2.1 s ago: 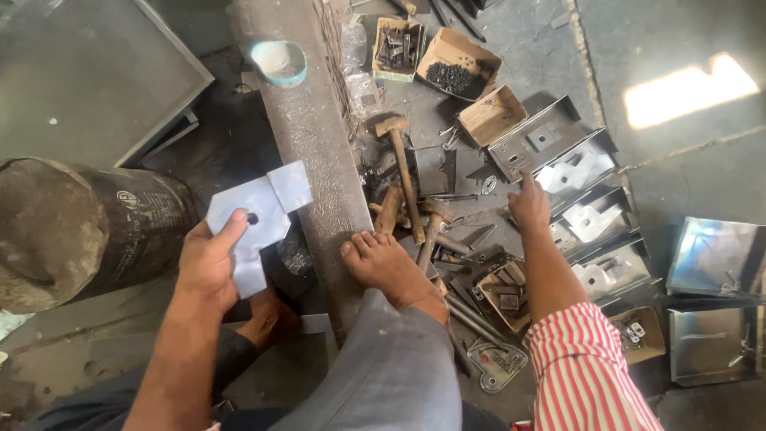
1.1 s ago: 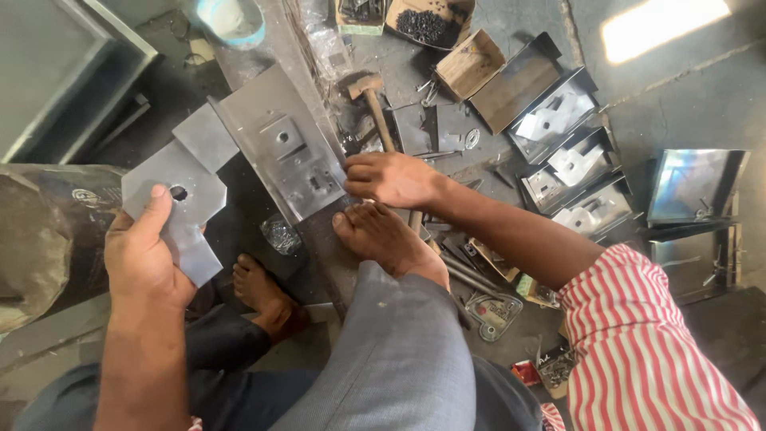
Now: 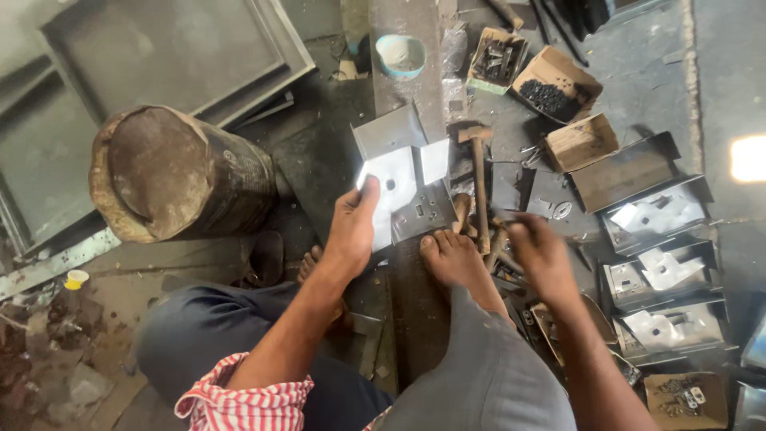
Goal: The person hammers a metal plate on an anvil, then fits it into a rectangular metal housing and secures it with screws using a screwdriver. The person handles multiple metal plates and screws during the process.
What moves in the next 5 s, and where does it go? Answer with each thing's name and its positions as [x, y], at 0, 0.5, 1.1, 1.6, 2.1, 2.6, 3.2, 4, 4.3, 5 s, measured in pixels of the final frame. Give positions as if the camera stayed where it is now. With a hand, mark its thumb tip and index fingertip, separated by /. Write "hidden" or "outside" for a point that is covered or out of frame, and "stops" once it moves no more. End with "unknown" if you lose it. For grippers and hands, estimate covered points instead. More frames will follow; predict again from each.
flat metal plate with hole and bent tab: [393, 182] [427, 213] [428, 237] [434, 237] [429, 247] [431, 240] [414, 235] [431, 246] [431, 258] [423, 248]
left hand: [370, 182]/[392, 188] [425, 227]/[420, 200] [431, 250]/[427, 214] [432, 252]/[431, 226] [435, 254]/[434, 236] [434, 243]/[430, 228] [420, 238]/[416, 217] [436, 254]/[432, 235] [435, 261]/[440, 246] [437, 252]/[445, 236]
right hand: [514, 231]/[509, 225] [430, 220]/[422, 213] [431, 258]/[426, 240] [429, 256]/[416, 237] [429, 258]/[435, 255] [424, 246]/[423, 245] [425, 246]/[425, 230] [436, 257]/[430, 252] [441, 270]/[446, 269] [442, 268]/[455, 266]

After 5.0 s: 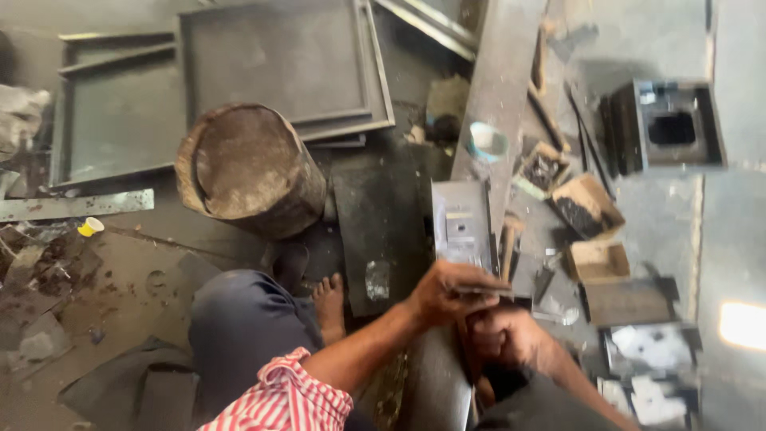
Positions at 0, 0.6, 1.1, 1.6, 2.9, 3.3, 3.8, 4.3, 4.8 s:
flat metal plate with hole and bent tab: [479, 289] [440, 261] [432, 258] [421, 245] [434, 267] [456, 248] [470, 216] [476, 181] [462, 216]
small shiny metal lock cam: hidden hidden hidden hidden hidden [459, 247] [469, 214] [478, 190] [460, 219]
thin metal pin: hidden hidden hidden hidden hidden [474, 281] [489, 242] hidden hidden
left hand: [493, 294]/[500, 284] [443, 259]/[436, 253] [439, 254]/[431, 251] [420, 229]/[421, 236] [448, 260]/[454, 255] [456, 242]/[461, 240] [465, 209]/[472, 207] [475, 186]/[473, 181] [458, 215]/[462, 205]
right hand: [473, 319]/[484, 322] [543, 350]/[544, 355] [517, 406]/[517, 395] [521, 391]/[523, 387] [450, 284]/[451, 272] [469, 308]/[469, 298] [463, 278]/[467, 240] [468, 217]/[474, 211] [507, 209]/[499, 210]

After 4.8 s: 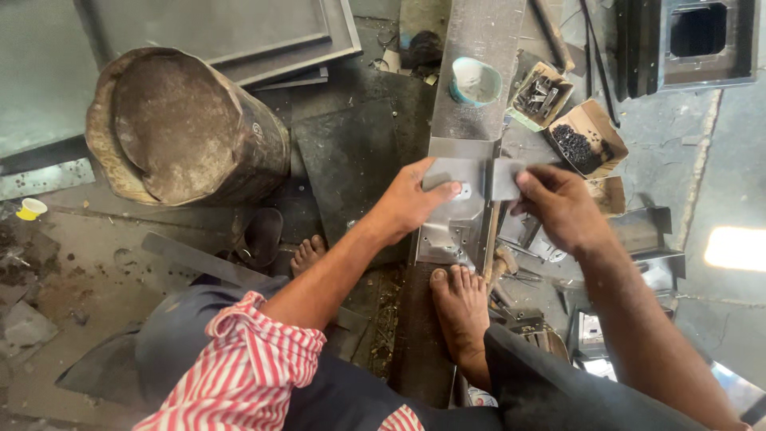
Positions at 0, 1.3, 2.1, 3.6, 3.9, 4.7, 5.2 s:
flat metal plate with hole and bent tab: [464, 184] [464, 202] stops
small shiny metal lock cam: [462, 190] [458, 205] stops
thin metal pin: hidden hidden hidden [493, 102] [492, 85] [507, 73] [471, 206]
left hand: [460, 187]/[463, 170] [448, 215]/[456, 196] stops
right hand: [521, 174]/[510, 171] [508, 202]/[501, 201] [502, 209]/[500, 200] [496, 110]/[501, 97] [496, 87]/[499, 84] [523, 81]/[521, 78] [486, 211]/[484, 201]

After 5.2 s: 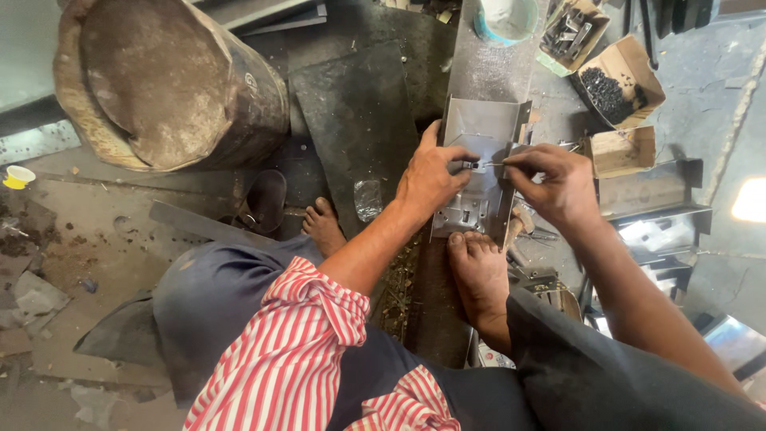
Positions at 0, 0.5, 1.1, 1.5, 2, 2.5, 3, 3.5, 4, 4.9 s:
flat metal plate with hole and bent tab: [481, 160] [483, 158] [483, 158] [480, 157] [482, 150] [480, 150] [486, 158] [480, 161] [595, 152] [671, 183]
rectangular metal housing: [479, 170] [479, 170] [479, 170] [479, 170] [479, 170] [479, 170] [479, 170] [483, 167] [591, 160] [664, 186]
small shiny metal lock cam: [474, 165] [477, 165] [475, 163] [473, 163] [475, 163] [477, 164] [479, 164] [481, 116] [463, 95] [435, 175]
left hand: [468, 175]/[475, 155] [469, 175]/[475, 155] [469, 175]/[475, 154] [469, 175]/[476, 155] [468, 174]/[476, 151] [468, 173]/[476, 153] [468, 175]/[476, 154] [478, 129]/[478, 113] [454, 111]/[452, 89] [430, 178]/[428, 168]
right hand: [511, 169]/[509, 159] [493, 172]/[504, 172] [494, 171]/[493, 165] [487, 171]/[486, 161] [473, 164]/[486, 166] [486, 171]/[478, 162] [536, 143]/[536, 143] [522, 201]/[525, 189] [603, 196]/[609, 191] [629, 267]/[637, 272]

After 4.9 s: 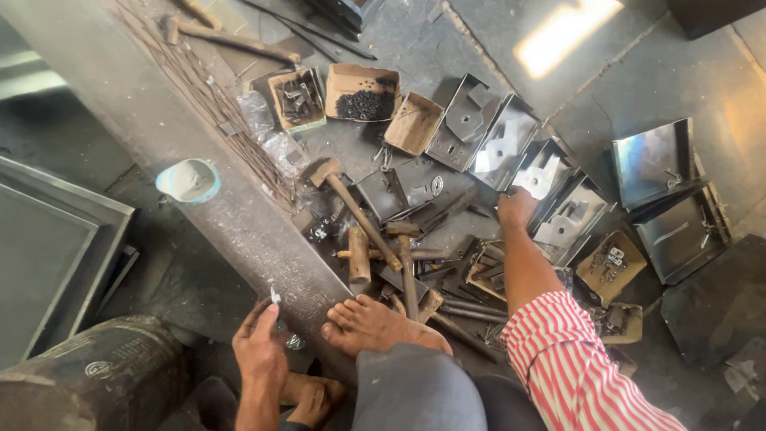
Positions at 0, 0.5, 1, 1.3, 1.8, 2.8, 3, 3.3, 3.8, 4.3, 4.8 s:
flat metal plate with hole and bent tab: [503, 144] [503, 144] [503, 144] [503, 144] [513, 144] [392, 156] [312, 172] [278, 222] [234, 226] [218, 236] [237, 295]
rectangular metal housing: [503, 146] [503, 146] [503, 146] [503, 146] [511, 154] [392, 175] [323, 202] [279, 261] [172, 320] stops
small shiny metal lock cam: [275, 296] [281, 297] [277, 295] [268, 292] [246, 295] [248, 283] [253, 278] [277, 282] [261, 274] [191, 291] [258, 290]
left hand: [269, 305]/[268, 295] [277, 309]/[277, 300] [272, 308]/[274, 300] [265, 303]/[271, 296] [244, 310]/[249, 297] [250, 296]/[247, 284] [260, 292]/[268, 289] [270, 286]/[272, 278] [264, 284]/[263, 275] [201, 307]/[186, 298] [259, 301]/[242, 283]
right hand: [502, 188]/[514, 184] [511, 192]/[537, 181] [513, 175]/[521, 178] [521, 172]/[528, 172] [534, 188]/[541, 186] [466, 191]/[465, 183] [420, 207]/[420, 202] [368, 238]/[368, 230] [305, 257]/[287, 231] [304, 250]/[267, 228] [317, 278]/[281, 274]

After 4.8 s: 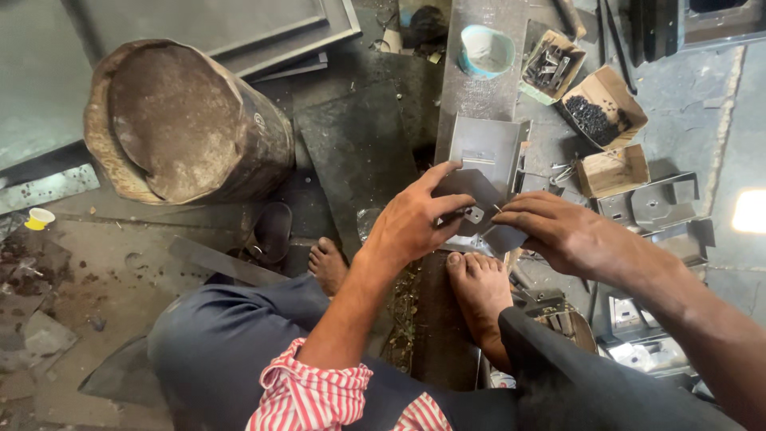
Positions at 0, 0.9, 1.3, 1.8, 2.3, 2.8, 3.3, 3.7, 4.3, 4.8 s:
flat metal plate with hole and bent tab: [470, 206] [468, 201] [474, 201] [474, 201] [505, 158] [469, 181] [471, 185] [468, 183] stops
small shiny metal lock cam: [473, 214] [468, 199] [477, 201] [471, 203] [502, 159] [466, 184] stops
left hand: [460, 221]/[470, 198] [456, 197]/[448, 193] [465, 202]/[450, 201] [462, 200]/[454, 193] [437, 234]/[426, 199] [446, 193]/[449, 169] [458, 199]/[466, 179] [457, 196]/[463, 177] stops
right hand: [521, 248]/[496, 218] [458, 269]/[458, 242] [466, 256]/[470, 242] [543, 180]/[539, 171] [569, 155]/[564, 151] [521, 170]/[517, 166] [517, 172]/[515, 168] [514, 179]/[513, 174] [479, 194]/[482, 173] [471, 197]/[473, 179]

